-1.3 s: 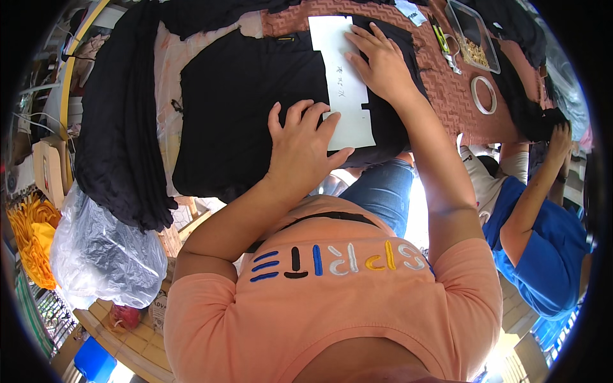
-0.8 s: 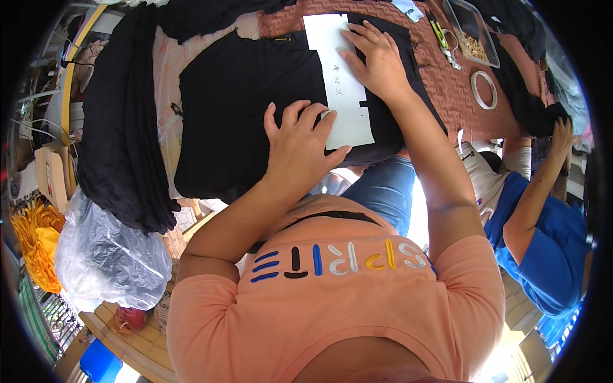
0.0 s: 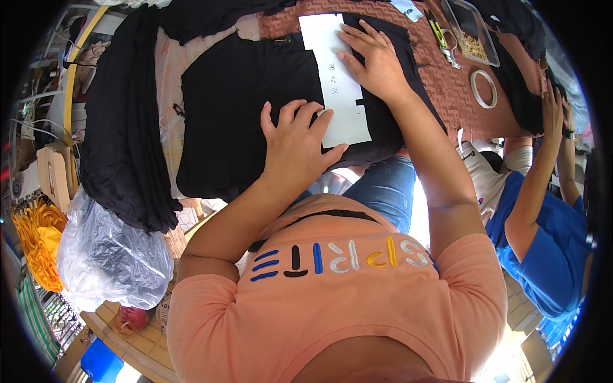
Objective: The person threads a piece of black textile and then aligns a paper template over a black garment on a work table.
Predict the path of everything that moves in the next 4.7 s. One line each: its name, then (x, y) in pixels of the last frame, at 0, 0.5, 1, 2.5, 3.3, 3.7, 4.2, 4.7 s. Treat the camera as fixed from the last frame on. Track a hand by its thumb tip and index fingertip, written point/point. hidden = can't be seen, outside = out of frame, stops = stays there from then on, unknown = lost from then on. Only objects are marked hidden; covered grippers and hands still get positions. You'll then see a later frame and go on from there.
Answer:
right hand: (342, 54)/(342, 34) (342, 54)/(341, 32) (341, 55)/(341, 33) (349, 49)/(341, 35) (367, 152)/(366, 129) (380, 146)/(383, 130) (481, 143)/(485, 141) (489, 72)/(491, 68)

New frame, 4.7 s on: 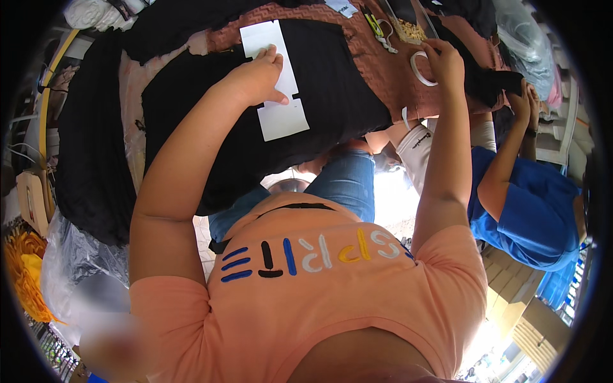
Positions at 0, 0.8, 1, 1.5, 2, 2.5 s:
right hand: (423, 47)/(426, 43) (408, 18)/(407, 19) (332, 67)/(331, 65) (307, 127)/(305, 116) (302, 132)/(299, 127) (301, 95)/(303, 89)

